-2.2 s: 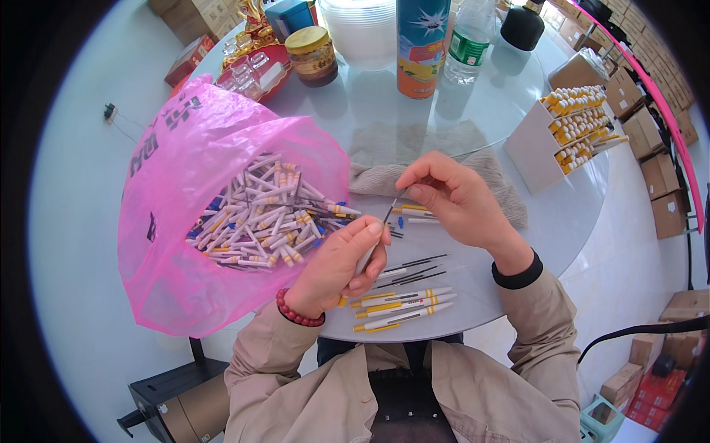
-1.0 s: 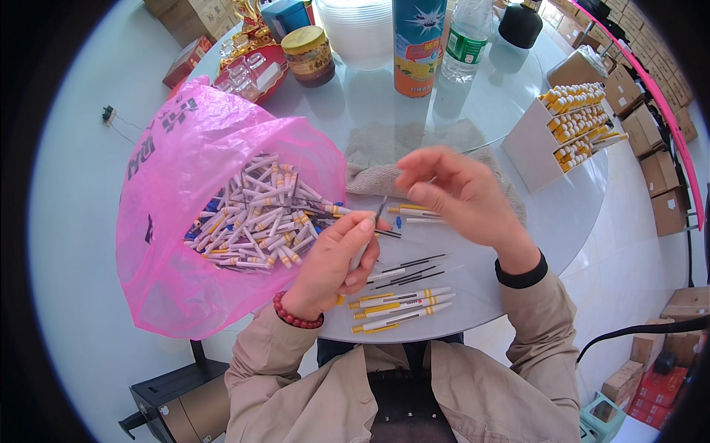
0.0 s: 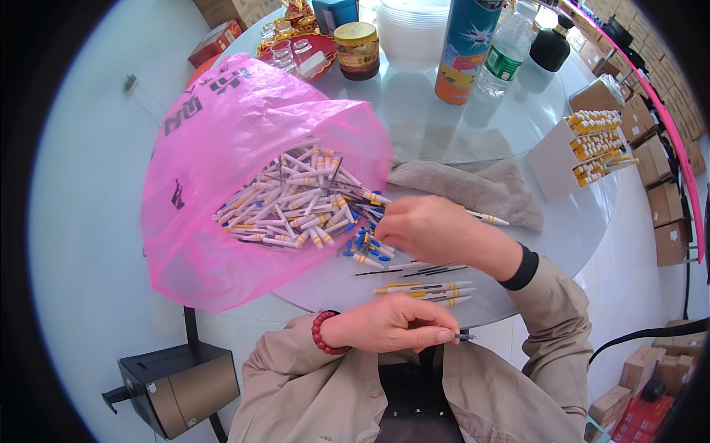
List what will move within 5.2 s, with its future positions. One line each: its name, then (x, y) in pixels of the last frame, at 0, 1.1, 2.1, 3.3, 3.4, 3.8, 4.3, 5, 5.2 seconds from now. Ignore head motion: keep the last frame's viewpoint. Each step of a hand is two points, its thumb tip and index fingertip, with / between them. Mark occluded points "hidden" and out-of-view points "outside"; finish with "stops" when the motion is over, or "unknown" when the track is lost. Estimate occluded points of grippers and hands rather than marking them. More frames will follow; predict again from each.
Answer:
white and yellow click pen: (416, 330) (380, 222) (398, 251) (398, 240) (396, 239) (401, 234) (402, 235) (399, 236) (398, 230)
white pen tip section with yellow rings: hidden (458, 188) (434, 224) (428, 223) (421, 228) (429, 219) (429, 219) (422, 226) (426, 212)
black pen refill with spring: (467, 336) (419, 201) hidden hidden hidden hidden hidden hidden hidden
left hand: (443, 334)/(451, 337) (403, 212)/(410, 214) (412, 232)/(428, 248) (423, 238)/(417, 225) (424, 236)/(420, 222) (418, 234)/(414, 222) (412, 231)/(417, 220) (419, 239)/(412, 219) (414, 234)/(406, 204)
right hand: (391, 242)/(390, 237) (458, 197)/(453, 185) (440, 232)/(432, 220) (431, 225)/(441, 220) (429, 228)/(441, 223) (432, 225)/(435, 214) (430, 231)/(430, 216) (430, 226)/(438, 217) (433, 225)/(431, 215)

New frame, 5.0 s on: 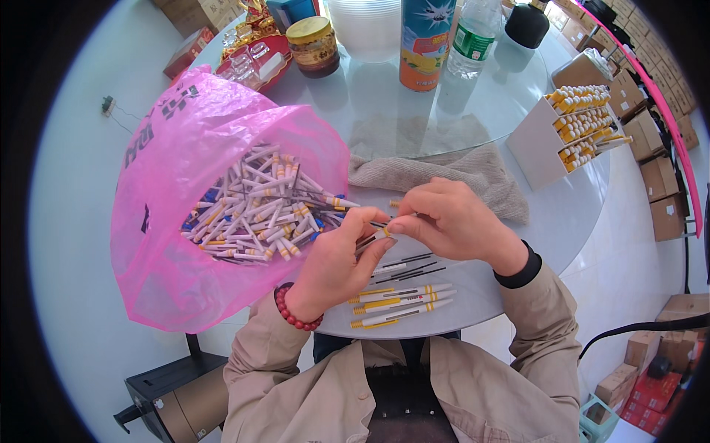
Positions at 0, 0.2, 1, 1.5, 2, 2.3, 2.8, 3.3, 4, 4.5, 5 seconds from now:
white and yellow click pen: (365, 243) (362, 237) (370, 247) (369, 249) (370, 248) (371, 246) (368, 249) (368, 219) (362, 222) (368, 217) (371, 224)
white pen tip section with yellow rings: (388, 230) (391, 215) (389, 218) (391, 218) (393, 219) (392, 218) (391, 206) (407, 188) (405, 186) (412, 180) (411, 192)
left hand: (388, 244)/(378, 222) (382, 239)/(370, 207) (380, 240)/(378, 191) (382, 237)/(378, 189) (382, 236)/(382, 192) (381, 234)/(382, 192) (365, 219)/(378, 190) (293, 207)/(348, 253) (276, 199)/(346, 250) (288, 193)/(361, 242) (296, 195)/(348, 260)
right hand: (398, 229)/(406, 219) (398, 229)/(396, 218) (393, 227)/(390, 220) (389, 225)/(384, 220) (388, 221)/(379, 214) (392, 220)/(381, 216) (399, 195)/(388, 200) (408, 183)/(392, 186) (408, 182)/(394, 187) (411, 174)/(399, 180) (404, 194)/(401, 198)

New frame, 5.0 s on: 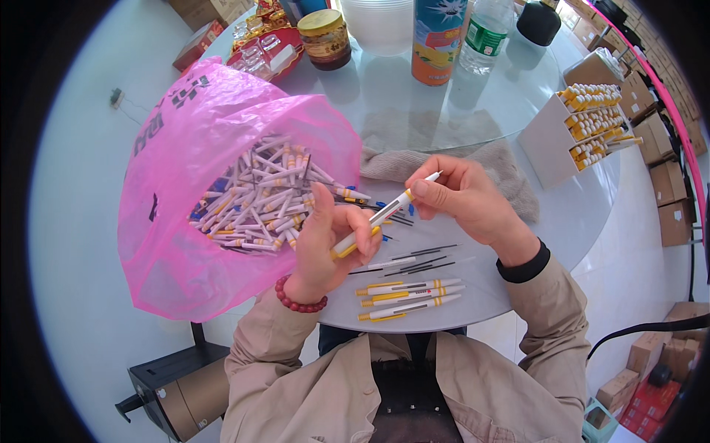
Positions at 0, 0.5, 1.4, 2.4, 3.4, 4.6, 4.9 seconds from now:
white and yellow click pen: (382, 216) (399, 229) (403, 276) (424, 278) hidden hidden hidden
white pen tip section with yellow rings: (423, 185) (447, 210) (448, 262) hidden hidden hidden hidden
left hand: (307, 185)/(357, 251) (330, 185)/(390, 223) (359, 214)/(396, 246) (407, 316)/(405, 288) (421, 300)/(412, 273) (436, 292)/(449, 258) (436, 291)/(432, 266)
right hand: (415, 186)/(412, 191) (438, 224)/(436, 211) (444, 268)/(437, 260) (442, 284)/(440, 266) (449, 273)/(451, 256) (233, 177)/(233, 169) (257, 195)/(259, 186)

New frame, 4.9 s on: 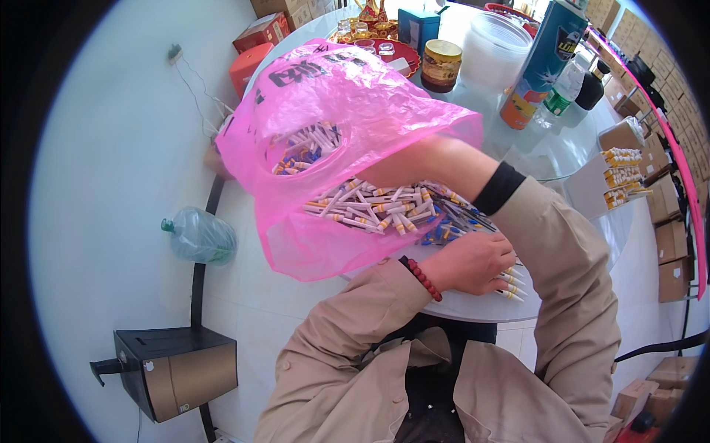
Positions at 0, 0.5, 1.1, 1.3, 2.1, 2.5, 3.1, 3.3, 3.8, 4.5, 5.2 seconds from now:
white and yellow click pen: hidden hidden hidden hidden hidden hidden hidden hidden hidden (468, 277) (472, 253)
white pen barrel with yellow clicker: hidden hidden hidden (421, 180) (535, 229) (540, 237) (558, 248) stops
white pen tube with yellow rings: hidden hidden hidden (410, 190) (525, 230) (525, 239) (545, 235) stops
left hand: (503, 288)/(500, 269) (506, 283)/(524, 258) (497, 282)/(498, 264) (507, 285)/(499, 268) (498, 284)/(494, 266) (497, 286)/(493, 267) (494, 286)/(492, 268) (493, 283)/(492, 264) (504, 228)/(497, 226) (483, 149)/(494, 160) (447, 144)/(459, 152)
right hand: (362, 178)/(362, 171) (338, 188)/(334, 181) (363, 194)/(371, 187) (434, 192)/(434, 186) (536, 242)/(539, 233) (536, 247)/(540, 236) (554, 229)/(554, 225) (546, 242)/(546, 236) (501, 278)/(500, 265) (498, 277)/(499, 270) (495, 255)/(499, 249)

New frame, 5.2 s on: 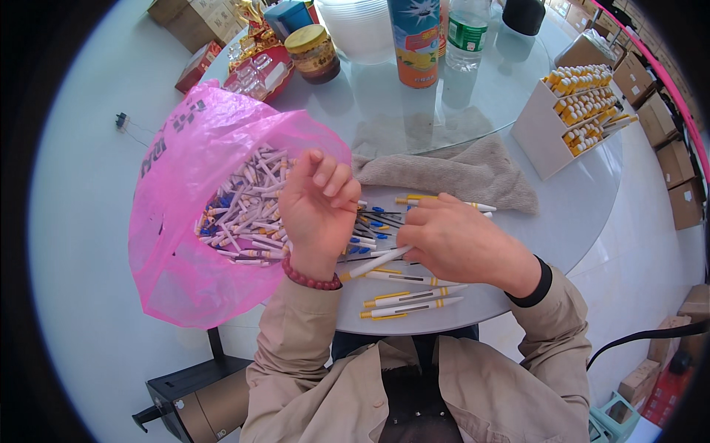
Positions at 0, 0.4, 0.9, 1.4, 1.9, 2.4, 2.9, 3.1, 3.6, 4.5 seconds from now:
white and yellow click pen: (383, 260) (378, 258) (367, 262) (367, 265) (361, 270) (365, 242) (365, 253) (361, 265) (368, 259) (383, 224)
white pen tip section with yellow rings: hidden hidden hidden hidden hidden (387, 225) (385, 233) (385, 236) (383, 244) (403, 197)
left hand: (302, 153)/(314, 160) (288, 155)/(300, 160) (291, 157)/(302, 164) (296, 159)/(311, 169) (307, 163)/(320, 174) (240, 178)/(255, 185) (245, 178)/(264, 183) (261, 175)/(282, 181) (312, 162)/(326, 173) (388, 194)/(399, 196)
right hand: (412, 257)/(416, 249) (405, 254)/(412, 248) (386, 256)/(388, 248) (381, 263)/(380, 255) (379, 265)/(378, 259) (393, 227)/(392, 221) (392, 231)/(393, 227) (377, 254)/(383, 249) (382, 259)/(374, 246) (409, 198)/(401, 179)

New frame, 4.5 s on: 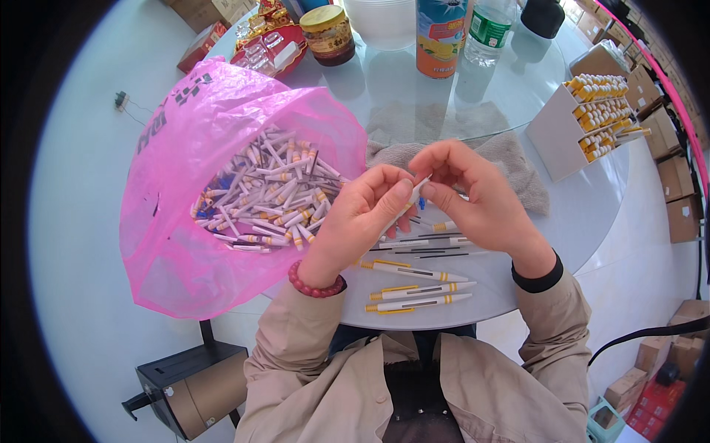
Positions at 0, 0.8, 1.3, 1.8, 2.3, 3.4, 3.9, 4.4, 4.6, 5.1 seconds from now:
white and yellow click pen: (397, 215) (364, 196) (383, 216) hidden hidden (413, 285) stops
white pen tip section with yellow rings: (419, 188) (347, 139) (395, 164) hidden hidden (457, 284) stops
small blue plastic pen part: (422, 204) (422, 204) (422, 204) (422, 204) (422, 204) (415, 200) (414, 195) (415, 190) (418, 189) (422, 181)
left hand: (404, 183)/(414, 187) (339, 148)/(363, 142) (380, 169)/(397, 169) (447, 294)/(449, 283) (434, 300)/(439, 284) (371, 215)/(379, 208) (377, 220)/(383, 209) (357, 172)/(358, 159) (361, 171)/(368, 159) (394, 194)/(401, 182)
right hand: (426, 189)/(419, 169) (408, 233)/(410, 224) (406, 248)/(404, 240) (462, 188)/(461, 184) (439, 229)/(435, 225) (430, 204)/(425, 196) (426, 198)/(424, 190) (424, 195)/(415, 189) (424, 193)/(417, 186) (429, 187)/(423, 177)

